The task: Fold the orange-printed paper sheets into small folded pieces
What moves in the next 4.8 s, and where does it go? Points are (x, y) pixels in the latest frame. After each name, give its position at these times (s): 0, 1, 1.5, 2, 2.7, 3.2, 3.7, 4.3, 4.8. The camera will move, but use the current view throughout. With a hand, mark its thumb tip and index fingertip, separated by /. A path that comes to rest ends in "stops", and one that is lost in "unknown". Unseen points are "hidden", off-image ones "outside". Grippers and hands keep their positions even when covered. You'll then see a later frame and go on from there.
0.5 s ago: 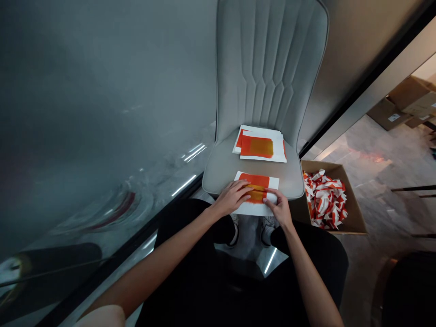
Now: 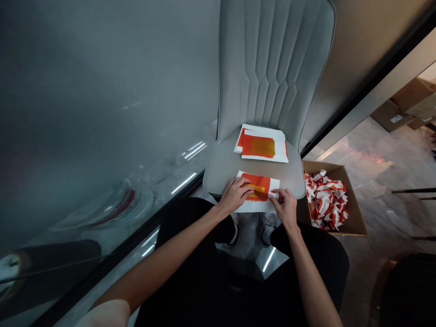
orange-printed paper sheet: (257, 192) (255, 192) (255, 194) (254, 194) (252, 193) (252, 193) (254, 195) (259, 185) (263, 175)
left hand: (253, 191)/(255, 189) (251, 189)/(253, 190) (250, 188)/(253, 179) (249, 186)/(247, 174) (242, 183)/(237, 178) (243, 186)/(245, 170) (243, 191)/(249, 173) (249, 192)/(248, 177) (257, 188)/(249, 177)
right hand: (270, 195)/(271, 192) (262, 192)/(262, 193) (261, 190)/(263, 190) (262, 190)/(263, 189) (274, 189)/(278, 189) (274, 190)/(278, 185) (273, 191)/(275, 186) (280, 191)/(287, 191) (267, 199)/(274, 190)

